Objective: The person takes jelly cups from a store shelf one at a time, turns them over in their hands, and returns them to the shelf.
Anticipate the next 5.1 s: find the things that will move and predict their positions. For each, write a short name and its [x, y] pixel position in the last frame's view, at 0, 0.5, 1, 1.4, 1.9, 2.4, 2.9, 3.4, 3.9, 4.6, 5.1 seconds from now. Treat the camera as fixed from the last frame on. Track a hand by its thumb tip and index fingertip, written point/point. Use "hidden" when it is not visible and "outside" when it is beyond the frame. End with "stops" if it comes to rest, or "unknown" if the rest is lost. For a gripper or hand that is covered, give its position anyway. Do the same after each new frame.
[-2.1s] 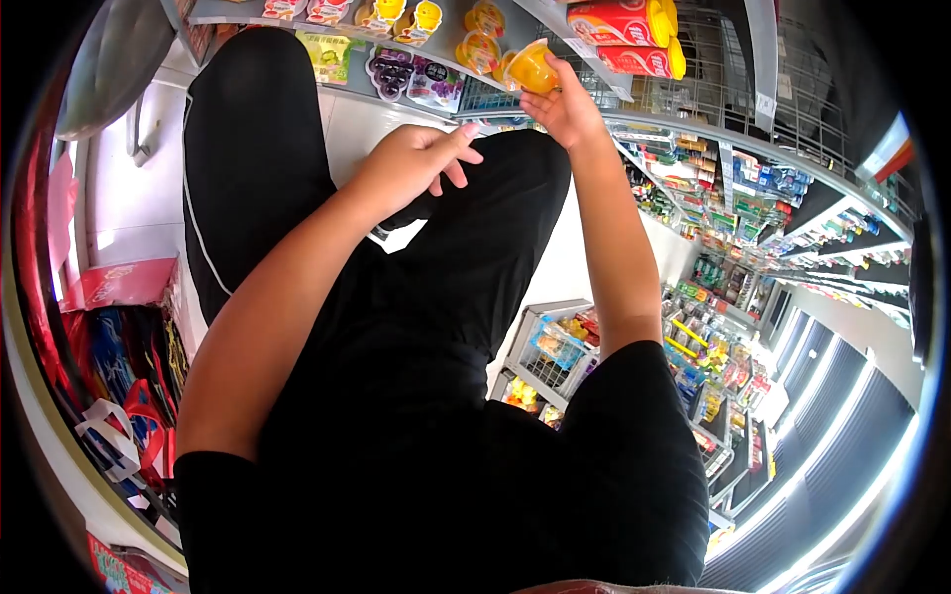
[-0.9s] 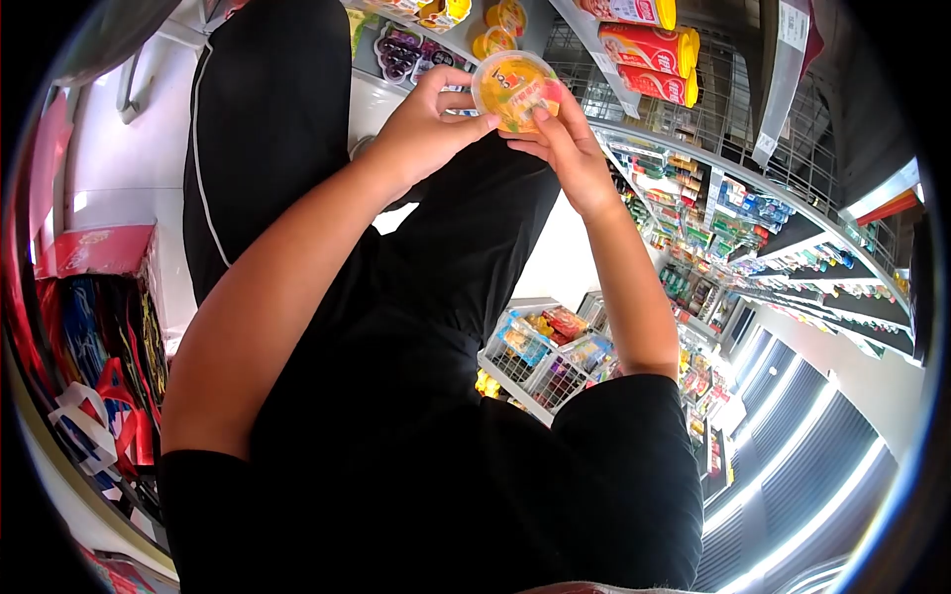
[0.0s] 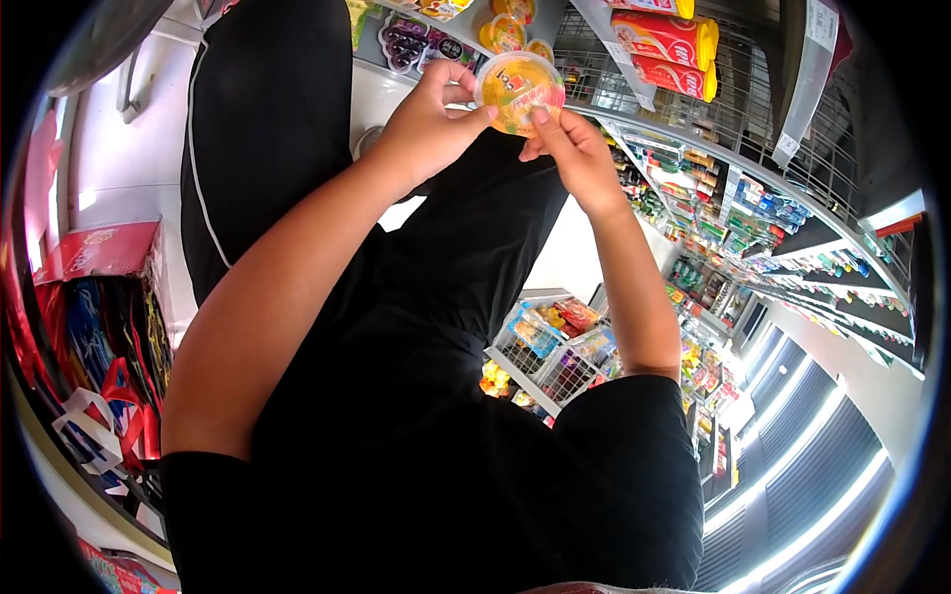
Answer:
round orange fruit jelly cup: [520, 92] [542, 72] [563, 29] [555, 24] [541, 36] stops
left hand: [494, 108]/[471, 86] [483, 122]/[456, 102] [469, 133]/[448, 112] [474, 121]/[451, 103] [468, 124]/[449, 105] [471, 133]/[452, 114] [468, 135]/[450, 118] [468, 137]/[447, 122] [464, 140]/[448, 120] [467, 148]/[452, 127] [463, 153]/[447, 134]
right hand: [536, 114]/[528, 126] [566, 75]/[556, 84] [572, 36]/[562, 37] [557, 26]/[552, 25] [549, 37]/[547, 38] [551, 45]/[544, 48] [550, 42]/[543, 44] [545, 38]/[538, 45] [531, 45]/[554, 59] [510, 61]/[532, 47] [530, 23]/[567, 24]

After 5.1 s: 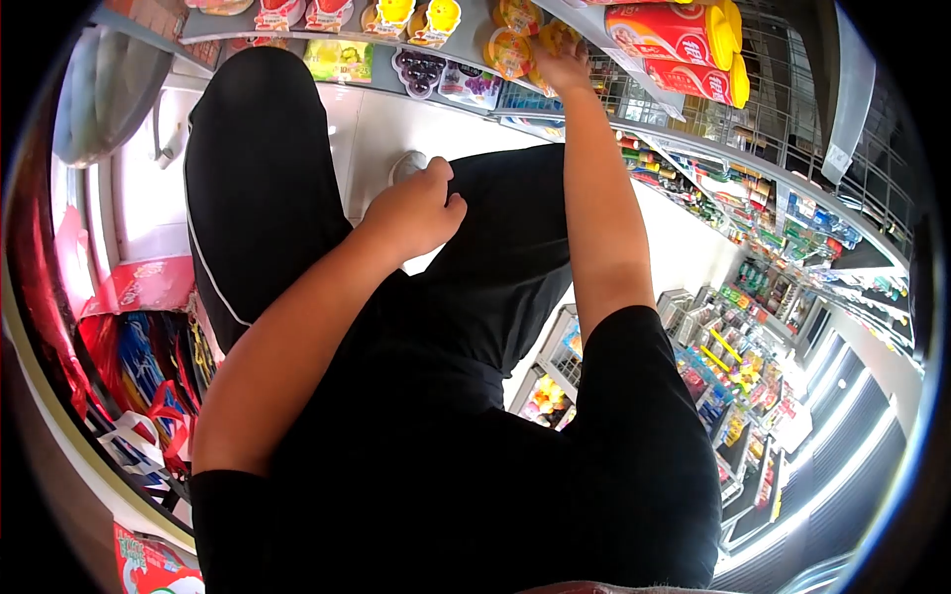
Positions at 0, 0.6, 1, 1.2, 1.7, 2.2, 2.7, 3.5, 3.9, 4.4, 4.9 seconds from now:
yellow jelly cup with cartoon lid: [435, 21] [435, 21] [435, 21] [435, 21] [435, 21] [435, 21] [435, 21] [435, 21] [433, 21] [495, 83] [470, 269]
left hand: [455, 202]/[441, 180] [440, 201]/[426, 178] [438, 201]/[428, 179] [457, 185]/[446, 167] [375, 240]/[398, 232] [387, 239]/[397, 245] [379, 176]/[430, 160] [515, 235]/[524, 208] [505, 216]/[514, 201] [436, 187]/[456, 174] [473, 293]/[472, 231]
right hand: [531, 35]/[576, 29] [512, 31]/[538, 19] [528, 25]/[556, 16] [513, 51]/[514, 38] [333, 329]/[346, 276] [332, 333]/[344, 272] [409, 182]/[431, 137] [434, 41]/outside [433, 40]/outside [486, 114]/[529, 72] [464, 325]/[524, 296]

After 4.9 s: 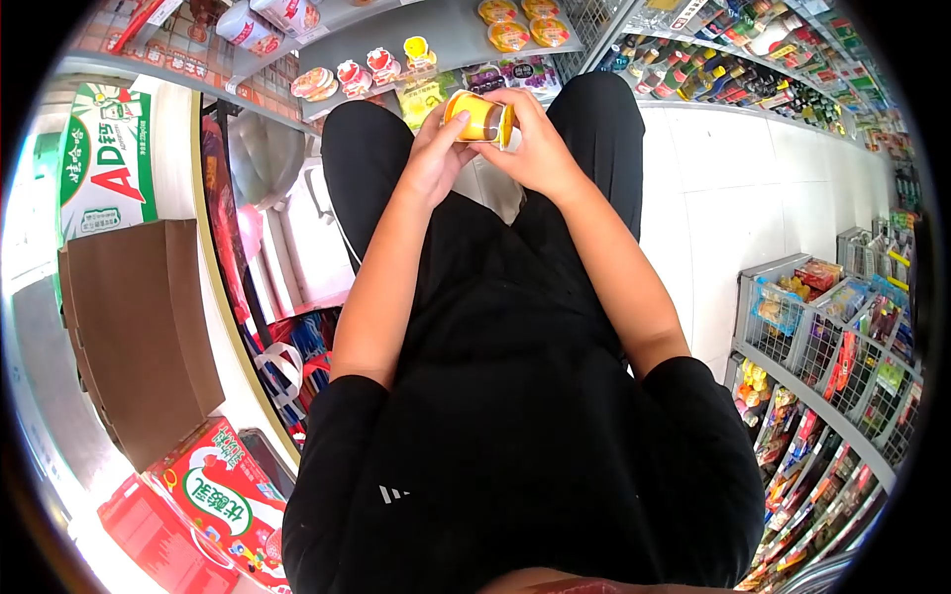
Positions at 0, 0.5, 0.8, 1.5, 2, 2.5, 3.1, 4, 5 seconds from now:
yellow jelly cup with cartoon lid: [480, 119] [456, 108] [465, 97] [476, 88] [473, 89] [470, 90] [536, 79] [480, 99] [449, 87]
left hand: [462, 112]/[467, 97] [455, 114]/[433, 86] [448, 106]/[436, 84] [447, 98]/[449, 94] [440, 98]/[446, 97] [438, 100]/[444, 96] [461, 109]/[460, 103] [450, 97]/[437, 77] [448, 100]/[432, 81]
right hand: [481, 145]/[490, 95] [474, 97]/[472, 89] [484, 78]/[478, 77] [490, 68]/[484, 70] [466, 72]/[478, 76] [463, 73]/[474, 73] [551, 38]/[511, 47] [491, 63]/[479, 78] [470, 76]/[459, 70]

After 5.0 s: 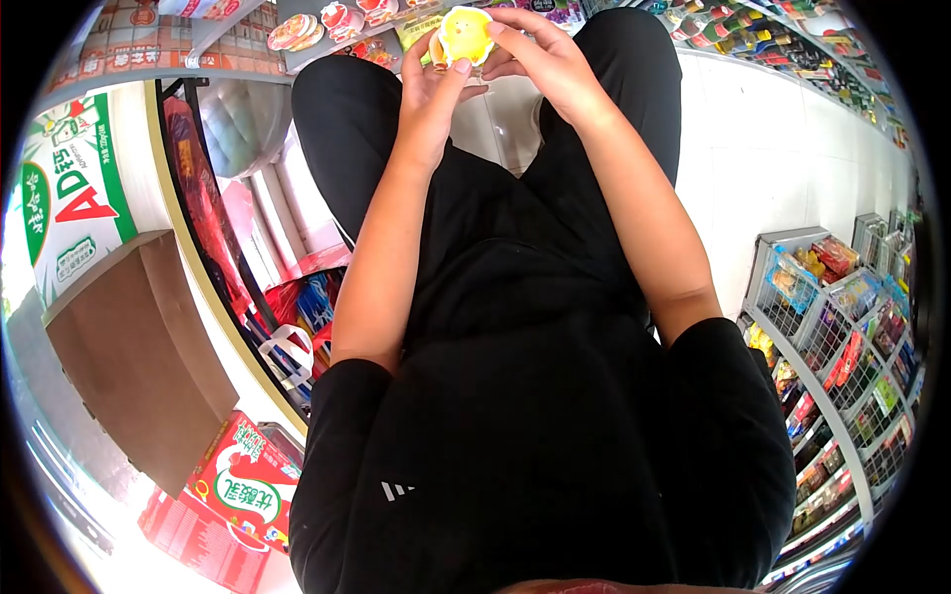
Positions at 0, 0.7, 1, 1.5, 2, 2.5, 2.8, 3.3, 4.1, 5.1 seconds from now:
right hand: [493, 29]/[477, 18] [503, 21]/[483, 19] [503, 21]/[483, 18] [511, 20]/[491, 23] [501, 29]/[481, 30] [499, 29]/[478, 30] [506, 25]/[487, 30] stops

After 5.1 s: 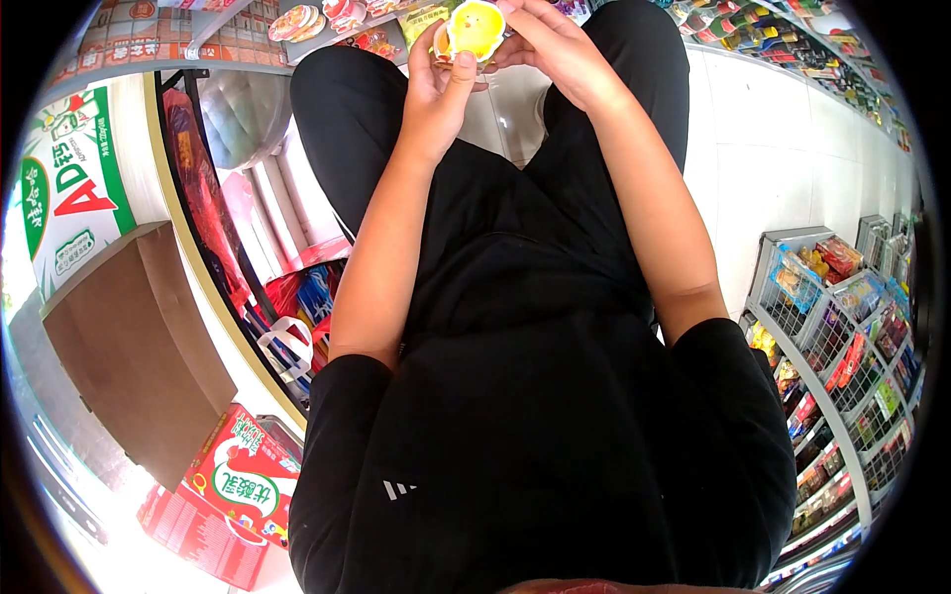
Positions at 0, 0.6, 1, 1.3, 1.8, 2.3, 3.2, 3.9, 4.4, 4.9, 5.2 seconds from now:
yellow jelly cup with cartoon lid: [471, 33] [454, 24] [497, 10] outside outside outside outside stops
left hand: [467, 52]/[447, 24] [486, 60]/[384, 14] [500, 58]/outside [491, 31]/[503, 24] [514, 14]/[554, 22] [499, 2]/[549, 16] [504, 3]/[554, 23] outside/[552, 23] unknown
right hand: [511, 9]/[493, 17] [505, 8]/[483, 11] outside outside outside outside outside outside unknown

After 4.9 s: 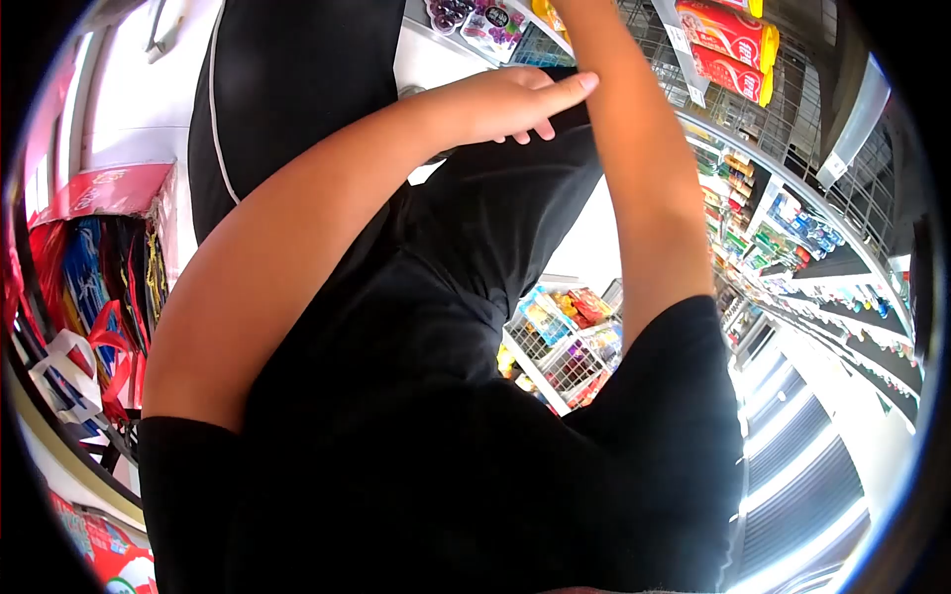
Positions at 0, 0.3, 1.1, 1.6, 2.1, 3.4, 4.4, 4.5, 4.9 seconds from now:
yellow jelly cup with cartoon lid: hidden [544, 19] [532, 67] [524, 49] [497, 28] [534, 50] [536, 66] stops
left hand: [604, 87]/[556, 103] [566, 71]/[508, 58] [539, 90]/[499, 18] [516, 93]/outside [512, 33]/[492, 4] [508, 24]/[522, 62] [522, 86]/[545, 37] [523, 88]/[548, 36] [525, 91]/[540, 57]
right hand: outside [518, 34]/[574, 5] [518, 142]/[592, 88] [527, 107]/[574, 59] [500, 96]/[533, 45] [501, 93]/[567, 40] [503, 89]/[559, 47] stops

